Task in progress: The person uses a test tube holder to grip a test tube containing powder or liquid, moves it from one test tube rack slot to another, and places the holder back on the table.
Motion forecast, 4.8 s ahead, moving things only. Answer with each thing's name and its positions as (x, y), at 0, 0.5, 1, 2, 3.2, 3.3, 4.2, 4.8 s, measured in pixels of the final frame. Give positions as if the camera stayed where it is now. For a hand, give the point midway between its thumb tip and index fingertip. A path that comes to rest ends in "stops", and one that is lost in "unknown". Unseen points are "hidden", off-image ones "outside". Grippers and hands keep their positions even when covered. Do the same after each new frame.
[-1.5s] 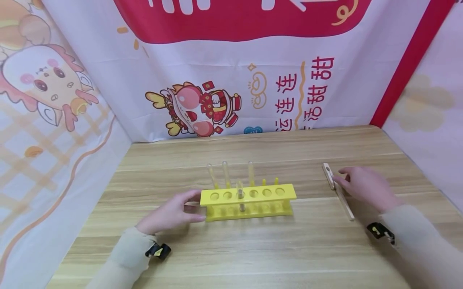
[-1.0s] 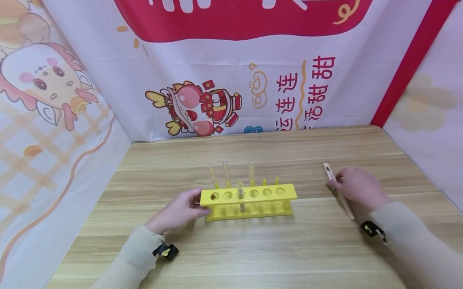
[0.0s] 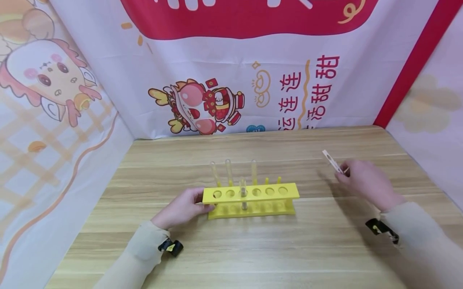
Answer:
wooden test tube holder: (340, 170) (321, 161) (289, 171) (278, 171) (268, 176) (268, 177) (266, 186) (266, 186)
right hand: (333, 175) (312, 165) (283, 174) (273, 173) (262, 177) (262, 178) (260, 185) (260, 186)

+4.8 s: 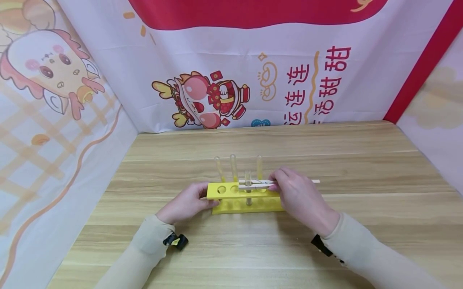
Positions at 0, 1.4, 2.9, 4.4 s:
wooden test tube holder: (272, 183) (273, 173) (280, 163) (292, 157)
glass test tube with dark powder: (248, 188) (248, 181) (249, 171) (260, 163)
right hand: (266, 183) (266, 174) (271, 164) (285, 158)

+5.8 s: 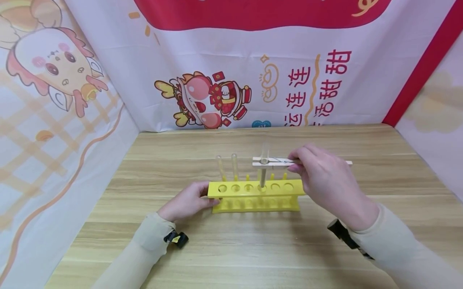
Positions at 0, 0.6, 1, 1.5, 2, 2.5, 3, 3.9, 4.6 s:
wooden test tube holder: (293, 162) (292, 165) (291, 167) (291, 169) (291, 170) (291, 171) (291, 174) (289, 180) (287, 181)
glass test tube with dark powder: (264, 166) (264, 169) (263, 171) (263, 173) (264, 174) (264, 176) (263, 179) (263, 185) (261, 187)
right hand: (286, 164) (285, 165) (284, 167) (284, 170) (284, 172) (284, 172) (283, 174) (282, 180) (280, 181)

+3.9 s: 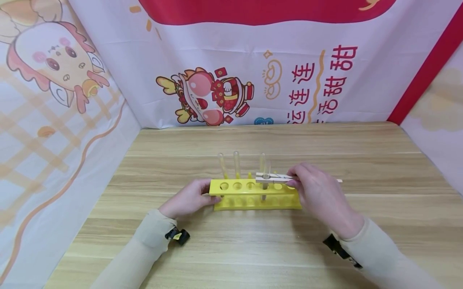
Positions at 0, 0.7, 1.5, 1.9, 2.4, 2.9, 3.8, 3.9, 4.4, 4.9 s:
wooden test tube holder: (292, 179) (290, 180) (292, 174) (295, 166) (304, 156) (326, 142) (362, 144) (366, 146) (366, 160) (363, 171)
right hand: (285, 178) (283, 180) (285, 173) (289, 165) (297, 155) (316, 141) (354, 145) (356, 148) (358, 165) (357, 178)

